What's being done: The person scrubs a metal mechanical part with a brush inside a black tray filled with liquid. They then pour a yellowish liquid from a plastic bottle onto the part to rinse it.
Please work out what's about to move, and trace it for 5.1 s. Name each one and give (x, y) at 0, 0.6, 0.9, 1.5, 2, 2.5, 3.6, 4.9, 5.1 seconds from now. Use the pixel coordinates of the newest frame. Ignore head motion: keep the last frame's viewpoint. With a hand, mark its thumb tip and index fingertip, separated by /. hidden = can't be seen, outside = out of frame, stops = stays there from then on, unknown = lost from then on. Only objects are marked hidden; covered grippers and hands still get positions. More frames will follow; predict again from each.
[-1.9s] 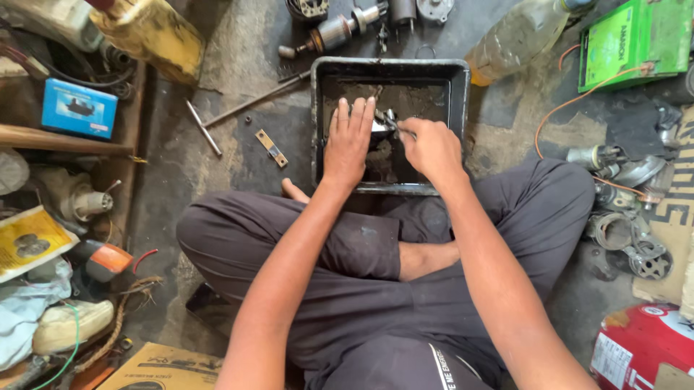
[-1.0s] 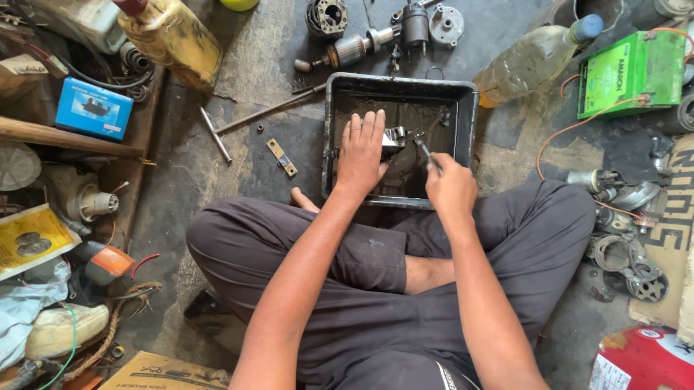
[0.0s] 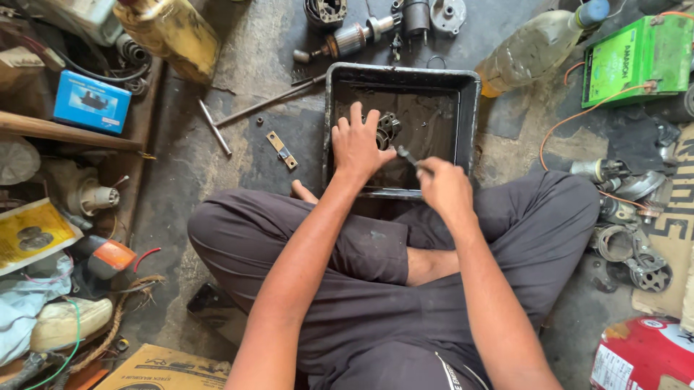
small cleaning brush: (416, 164) (412, 146) (410, 169) (411, 139) (435, 150) (415, 164) (427, 159) (435, 152) (419, 159)
left hand: (392, 153)/(375, 115) (387, 147)/(367, 102) (376, 149)/(376, 102) (373, 151)/(380, 107) (368, 143)/(380, 102) (386, 149)/(370, 108) (378, 145)/(373, 117) (394, 152)/(383, 114) (396, 150)/(385, 117)
right hand: (422, 171)/(420, 163) (414, 150)/(416, 141) (418, 178)/(416, 168) (417, 146)/(415, 134) (437, 156)/(435, 148) (418, 169)/(418, 157) (434, 165)/(432, 156) (440, 159)/(437, 151) (427, 169)/(425, 151)

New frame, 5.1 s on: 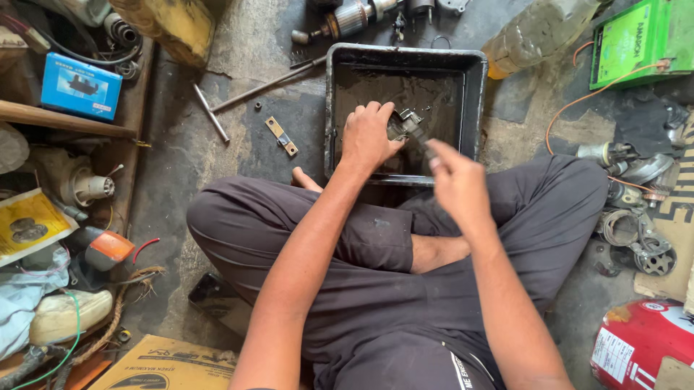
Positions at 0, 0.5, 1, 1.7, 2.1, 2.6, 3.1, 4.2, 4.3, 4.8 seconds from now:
small cleaning brush: (427, 149) (421, 149) (438, 140) (422, 144) (441, 135) (418, 141) (433, 152) (428, 138) (432, 137) (434, 144)
left hand: (402, 140)/(391, 106) (402, 142)/(399, 110) (404, 142)/(403, 115) (403, 140)/(396, 108) (399, 138)/(390, 106) (401, 139)/(393, 109) (398, 113)/(390, 91) (392, 127)/(412, 99) (392, 127)/(413, 98) (393, 133)/(415, 103)
right hand: (436, 160)/(434, 142) (429, 161)/(424, 144) (446, 163)/(442, 140) (435, 163)/(427, 144) (447, 146)/(441, 131) (430, 158)/(424, 138) (436, 162)/(431, 149) (442, 144)/(431, 135) (443, 146)/(435, 139) (436, 149)/(432, 139)

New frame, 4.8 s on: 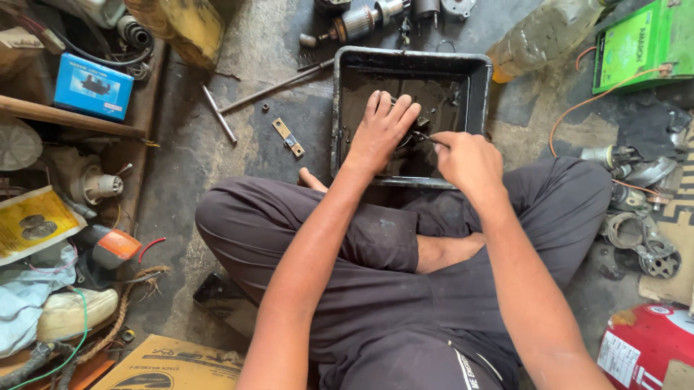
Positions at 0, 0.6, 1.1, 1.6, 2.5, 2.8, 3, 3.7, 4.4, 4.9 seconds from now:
metal motor housing: (411, 128) (399, 126) (396, 130) (399, 132) (401, 126) (402, 128) (404, 127) (399, 128) (389, 112) (391, 117)
small cleaning brush: (433, 140) (460, 131) (433, 129) (411, 134) (406, 147) (404, 145) (408, 149) (409, 146) (424, 141) (418, 127)
left hand: (392, 129)/(414, 99) (382, 153)/(395, 93) (390, 149)/(407, 89) (383, 135)/(416, 98) (382, 133)/(413, 99) (391, 135)/(410, 96) (384, 130)/(412, 98) (388, 135)/(410, 93) (394, 144)/(378, 80) (404, 150)/(378, 82)
right hand: (435, 144)/(430, 135) (459, 136)/(461, 127) (449, 141)/(443, 133) (416, 142)/(413, 135) (413, 153)/(410, 145) (411, 154)/(408, 146) (414, 155)/(409, 148) (416, 149)/(414, 139) (428, 149)/(427, 138) (428, 127)/(425, 122)

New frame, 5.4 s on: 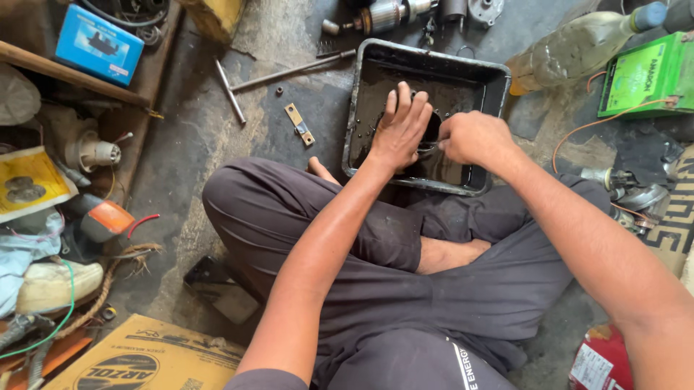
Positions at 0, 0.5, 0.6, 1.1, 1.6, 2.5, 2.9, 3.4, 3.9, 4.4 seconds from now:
metal motor housing: (424, 127) (432, 134) (428, 128) (429, 127) (414, 123) (426, 119) (425, 117) (418, 117) stops
small cleaning brush: (436, 144) (438, 147) (438, 147) (440, 150) (452, 144) (428, 140) (426, 137) (433, 118) (431, 121) (420, 126)
left hand: (413, 148)/(424, 101) (430, 130)/(435, 112) (430, 128)/(436, 112) (425, 123)/(431, 107) (415, 150)/(406, 92) (411, 120)/(426, 102) (406, 118)/(423, 99) (399, 115)/(418, 96) (399, 126)/(417, 94) (394, 124)/(414, 92)
right hand: (445, 147)/(445, 143) (459, 144)/(460, 146) (457, 147)/(457, 145) (446, 157)/(453, 155) (460, 148)/(460, 140) (428, 142)/(424, 133) (436, 143)/(431, 131) (445, 130)/(439, 117) (435, 125)/(431, 114) (427, 130)/(420, 120)

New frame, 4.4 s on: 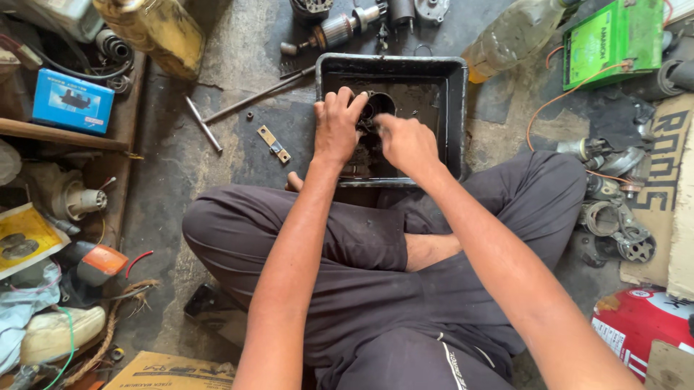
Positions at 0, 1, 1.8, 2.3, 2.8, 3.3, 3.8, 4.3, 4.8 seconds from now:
small cleaning brush: (377, 126) (381, 129) (391, 110) (380, 127) (422, 116) (396, 107) (386, 137) stops
left hand: (356, 127)/(366, 93) (358, 127)/(366, 93) (360, 128)/(368, 92) (360, 131)/(368, 95) (360, 121)/(368, 88) (365, 119)/(379, 98) (366, 120)/(378, 100) (371, 121)/(381, 101) (374, 124)/(384, 104)
right hand: (385, 128)/(377, 119) (388, 131)/(382, 120) (398, 119)/(391, 110) (385, 128)/(378, 117) (425, 124)/(428, 115) (412, 121)/(406, 113) (393, 140)/(387, 137) (394, 144)/(393, 135) (390, 141)/(384, 135)

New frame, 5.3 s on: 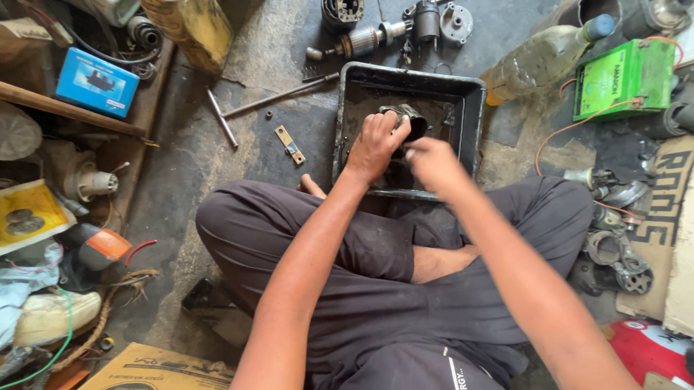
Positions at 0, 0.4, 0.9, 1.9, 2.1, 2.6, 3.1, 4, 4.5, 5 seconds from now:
metal motor housing: (407, 124) (405, 125) (403, 125) (408, 133) (405, 132) (394, 123) (409, 140) (411, 140) (408, 139) (393, 125)
small cleaning brush: (407, 151) (406, 155) (407, 158) (424, 144) (402, 151) (463, 146) (451, 148) (422, 131) (411, 160) (426, 165)
left hand: (396, 135)/(407, 118) (391, 134)/(402, 116) (392, 137)/(403, 119) (383, 136)/(400, 118) (383, 137)/(400, 117) (377, 134)/(394, 98) (389, 140)/(414, 116) (398, 138)/(411, 118) (391, 145)/(410, 120) (401, 105)/(388, 106)
right hand: (406, 157)/(400, 148) (416, 161)/(413, 149) (416, 163)/(415, 154) (430, 154)/(426, 152) (414, 161)/(411, 155) (463, 152)/(463, 143) (458, 156)/(453, 143) (437, 147)/(431, 137) (418, 163)/(414, 151) (434, 175)/(431, 160)

